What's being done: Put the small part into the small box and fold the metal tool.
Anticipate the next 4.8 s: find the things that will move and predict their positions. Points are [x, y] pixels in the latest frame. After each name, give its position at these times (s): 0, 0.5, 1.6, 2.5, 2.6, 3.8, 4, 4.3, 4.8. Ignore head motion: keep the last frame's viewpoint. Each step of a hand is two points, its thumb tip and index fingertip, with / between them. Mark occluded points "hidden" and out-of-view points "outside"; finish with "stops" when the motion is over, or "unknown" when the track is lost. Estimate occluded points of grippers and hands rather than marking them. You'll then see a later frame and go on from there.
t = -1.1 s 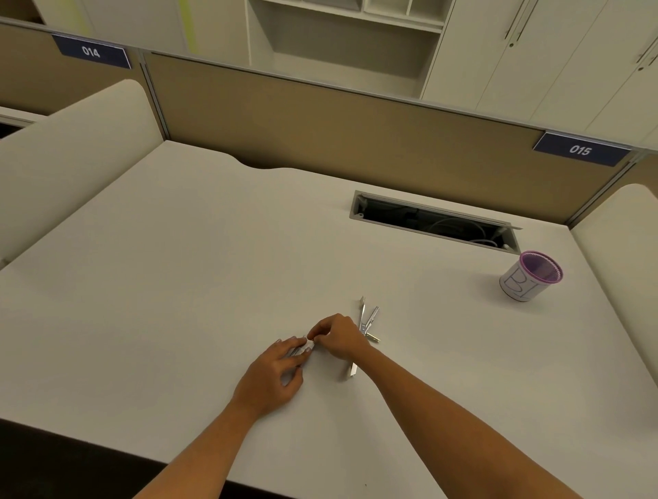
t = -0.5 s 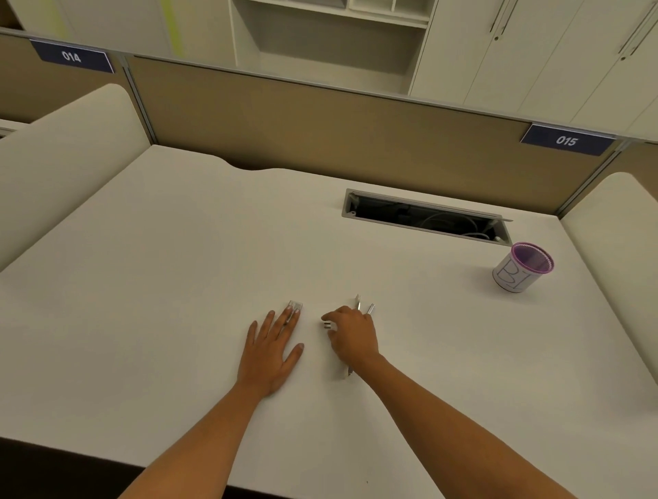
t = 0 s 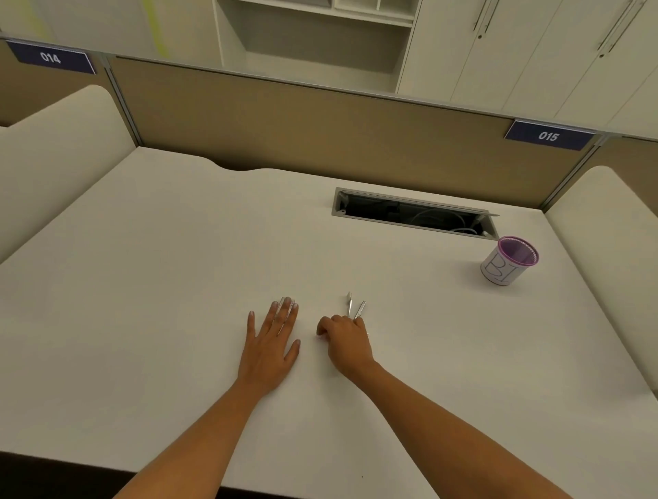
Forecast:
metal stapler: [355, 312] [357, 322] [355, 329] [362, 351] [362, 351] [361, 347] [361, 347] [362, 351] [362, 357]
small strip of staples: [350, 316] [382, 310] [384, 335] [367, 337] [367, 338] hidden hidden hidden hidden
left hand: [295, 340]/[290, 305] [365, 333]/[367, 315] [337, 340]/[344, 336] [356, 348]/[363, 348] [356, 349]/[364, 349] [354, 345]/[356, 344] [352, 345]/[356, 345] [350, 350]/[353, 352] [346, 357]/[351, 361]
right hand: [335, 329]/[321, 326] [389, 309]/[378, 304] [389, 335]/[385, 333] [371, 335]/[366, 333] [369, 336]/[366, 332] [383, 343]/[367, 335] [381, 347]/[364, 338] [391, 345]/[372, 334] [389, 341]/[384, 328]

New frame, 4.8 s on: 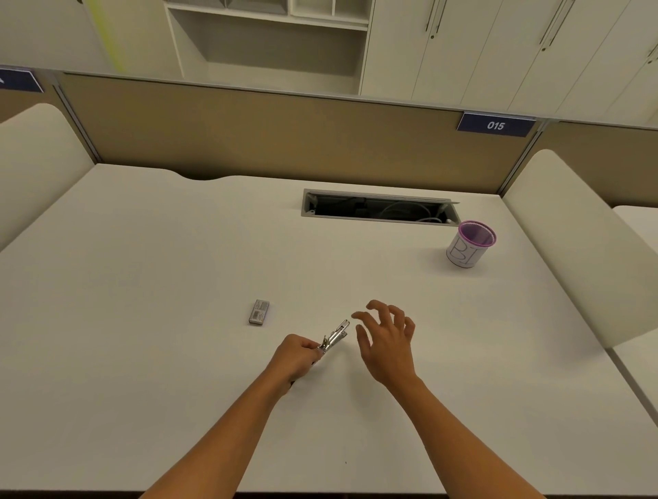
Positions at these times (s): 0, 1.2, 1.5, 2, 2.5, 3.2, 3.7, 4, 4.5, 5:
metal stapler: [327, 344] [323, 342] [321, 339] [326, 317] [339, 307] [356, 312] [360, 312] [357, 308] [363, 291] [370, 302]
left hand: [321, 350]/[326, 354] [326, 341]/[330, 343] [324, 340]/[330, 340] [305, 311]/[320, 314] [324, 303]/[324, 299] [346, 312]/[350, 310] [351, 319]/[354, 310] [353, 316]/[348, 297] [326, 316]/[318, 293] [282, 330]/[260, 300]
right hand: [361, 330]/[356, 318] [315, 384]/[335, 314] [317, 362]/[320, 329] [340, 331]/[342, 317] [363, 309]/[374, 284] [345, 297]/[356, 304] [354, 300]/[352, 308] [341, 302]/[356, 289] [354, 295]/[368, 287] [365, 307]/[375, 296]

